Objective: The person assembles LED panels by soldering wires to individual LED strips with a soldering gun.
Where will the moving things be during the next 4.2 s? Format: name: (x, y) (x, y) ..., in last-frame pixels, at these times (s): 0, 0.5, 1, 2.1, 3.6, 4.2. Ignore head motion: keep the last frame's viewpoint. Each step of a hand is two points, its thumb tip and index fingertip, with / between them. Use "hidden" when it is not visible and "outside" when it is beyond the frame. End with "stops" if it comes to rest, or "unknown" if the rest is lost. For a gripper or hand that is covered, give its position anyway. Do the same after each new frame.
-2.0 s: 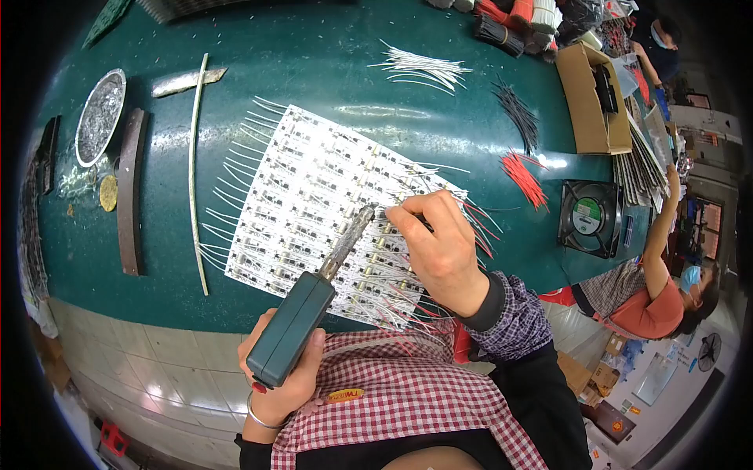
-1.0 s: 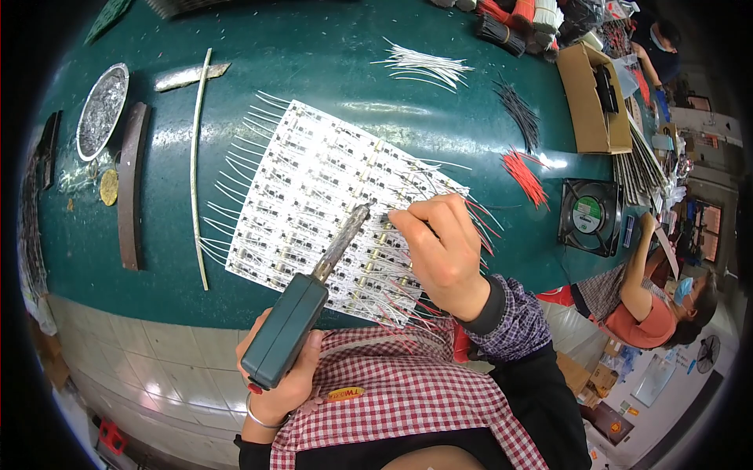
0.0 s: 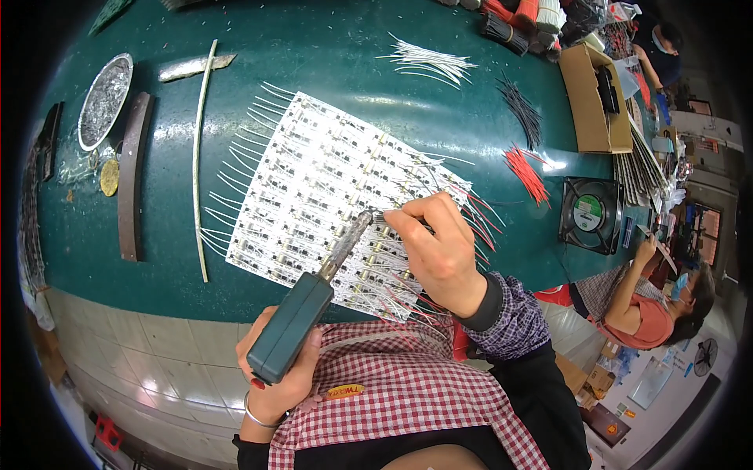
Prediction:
dark green soldering gun: (300, 316) (294, 318) (287, 322) (303, 313) (297, 322) (284, 331)
small bunch of black wires: (411, 219) (411, 219) (411, 227) (407, 222) (406, 235) (406, 234)
left hand: (313, 336)/(304, 319) (313, 338)/(302, 322) (308, 338)/(295, 323) (317, 336)/(307, 321) (310, 347)/(300, 330) (304, 348)/(292, 335)
right hand: (410, 232)/(394, 213) (407, 234)/(392, 213) (406, 241)/(397, 222) (402, 239)/(390, 217) (405, 249)/(389, 231) (405, 245)/(385, 229)

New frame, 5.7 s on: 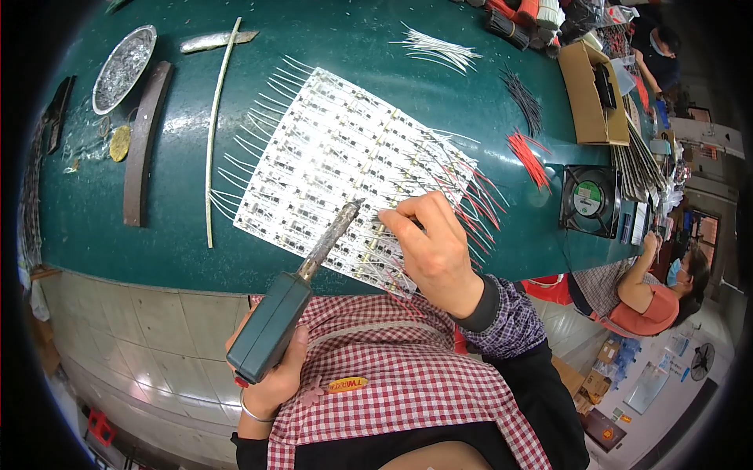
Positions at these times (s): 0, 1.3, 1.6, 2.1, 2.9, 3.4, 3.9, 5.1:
small bunch of black wires: (406, 219) (402, 231) (406, 232) (399, 238) (399, 236) (398, 245) (401, 237) (393, 239)
left hand: (301, 332)/(286, 309) (302, 340)/(293, 328) (297, 341)/(285, 324) stops
right hand: (405, 235)/(388, 213) (396, 239)/(380, 224) (399, 236)/(383, 223) (390, 244)/(377, 235) (392, 242)/(376, 231) (392, 248)/(380, 240) (388, 241)/(382, 234) (389, 246)/(376, 238)

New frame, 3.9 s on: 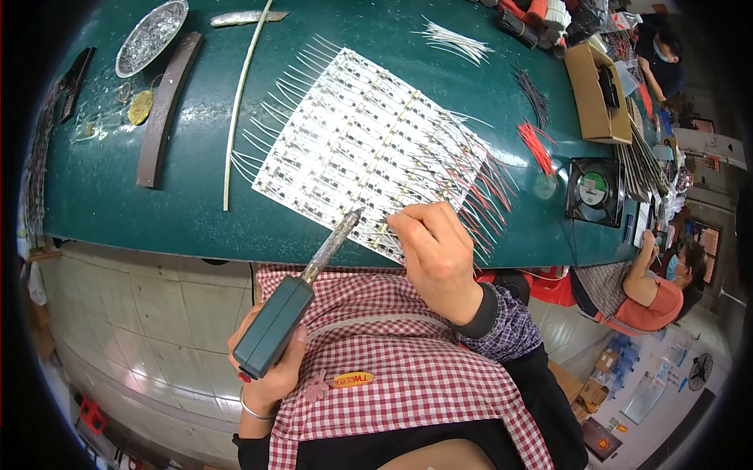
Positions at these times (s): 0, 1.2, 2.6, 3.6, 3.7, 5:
dark green soldering gun: (285, 315) (291, 310) (297, 308) (114, 288) (73, 235) (65, 91)
small bunch of black wires: (414, 224) (406, 225) (405, 224) (404, 225) (404, 228) (398, 228)
left hand: (300, 334)/(289, 320) (301, 335)/(292, 317) (305, 332)/(296, 314) (157, 297)/(134, 284) (107, 247)/(93, 241) unknown
right hand: (401, 228)/(396, 220) (402, 234)/(390, 224) (399, 232)/(388, 220) (398, 234)/(390, 227) (395, 235)/(391, 229) (388, 237)/(385, 234)

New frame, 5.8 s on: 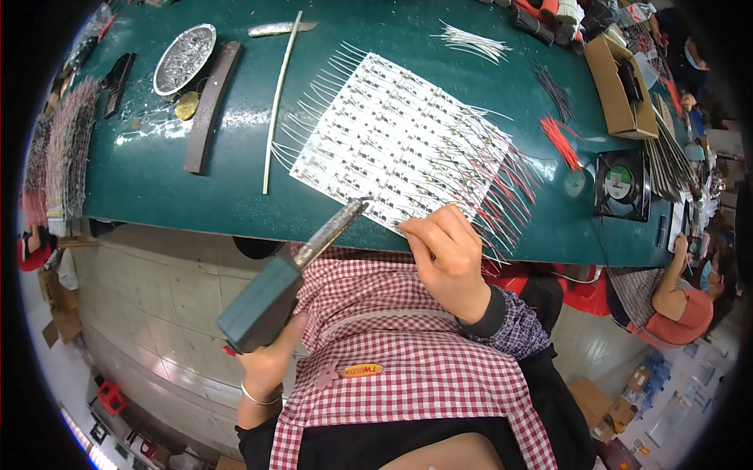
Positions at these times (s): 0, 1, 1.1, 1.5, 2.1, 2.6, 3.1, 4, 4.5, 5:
dark green soldering gun: (271, 295) (309, 303) (309, 302) (305, 310) (318, 306) (298, 311) (277, 279) (275, 203) (272, 194) (281, 190)
small bunch of black wires: (421, 228) (417, 228) (417, 228) (417, 228) (416, 227) (416, 227) (503, 213) (487, 78) stops
left hand: (299, 320)/(273, 289) (324, 322)/(315, 307) (323, 322)/(315, 307) (319, 327)/(311, 313) (321, 325)/(317, 310) (319, 323)/(309, 308) (308, 299)/(284, 270) (320, 247)/(311, 215) (305, 238)/(300, 209) (321, 234)/(309, 205)
right hand: (411, 232)/(408, 226) (408, 232)/(404, 227) (409, 232)/(404, 227) (410, 232)/(404, 227) (410, 232)/(403, 226) (408, 232)/(403, 226) (492, 210)/(492, 201) (435, 157)/(422, 109) (534, 147)/(538, 129) (556, 150)/(560, 145)

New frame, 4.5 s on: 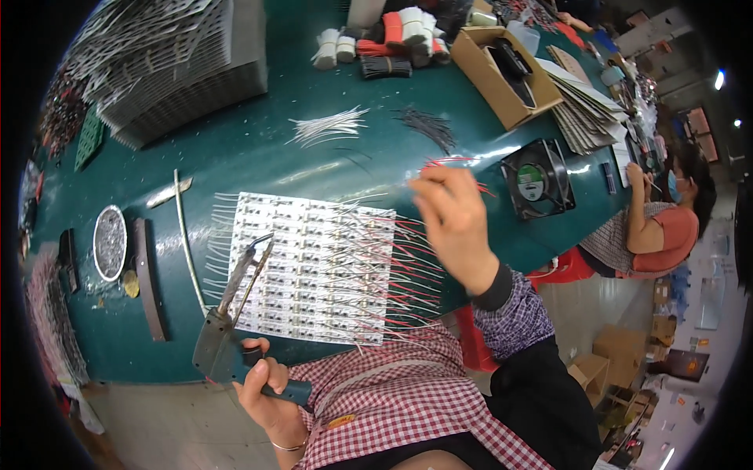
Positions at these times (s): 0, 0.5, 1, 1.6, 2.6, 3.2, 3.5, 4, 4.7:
dark green soldering gun: (225, 337) (229, 335) (223, 337) (213, 343) (280, 300) (291, 296) (287, 303) (278, 311) (289, 314)
small bunch of red wires: (453, 173) (446, 171) (443, 172) hidden (353, 213) (352, 213) (353, 213) (352, 224) (351, 228)
left hand: (261, 362)/(251, 339) (270, 357)/(255, 335) (265, 356)/(242, 333) (258, 361)/(239, 338) (301, 320)/(288, 314) (306, 316)/(294, 305) (305, 320)/(296, 313) (298, 327)/(287, 322) (302, 333)/(292, 322)
right hand: (423, 201)/(417, 186) (458, 178)/(460, 173) (456, 171)/(455, 163) (365, 195)/(368, 195) (369, 222)/(345, 209) (361, 227)/(347, 212) (360, 227)/(346, 212) (359, 236)/(347, 219) (357, 243)/(342, 223)

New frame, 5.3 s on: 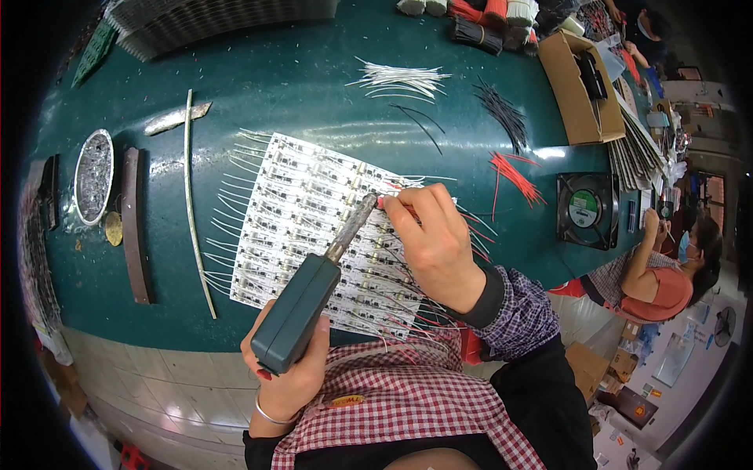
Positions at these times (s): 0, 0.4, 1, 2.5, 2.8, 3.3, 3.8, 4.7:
dark green soldering gun: (306, 298) (292, 306) (301, 310) (291, 318) (293, 324) (300, 321) (291, 326) (297, 323)
small bunch of red wires: (402, 207) (402, 213) (397, 222) (393, 237) stops
left hand: (322, 320)/(313, 308) (316, 323)/(302, 313) (314, 331)/(304, 317) (308, 337)/(294, 323) (309, 341)/(295, 327) (312, 341)/(302, 326) stops
right hand: (398, 222)/(393, 199) (401, 228)/(395, 204) (398, 238)/(389, 215) (399, 252)/(384, 233) (395, 251)/(381, 233) stops

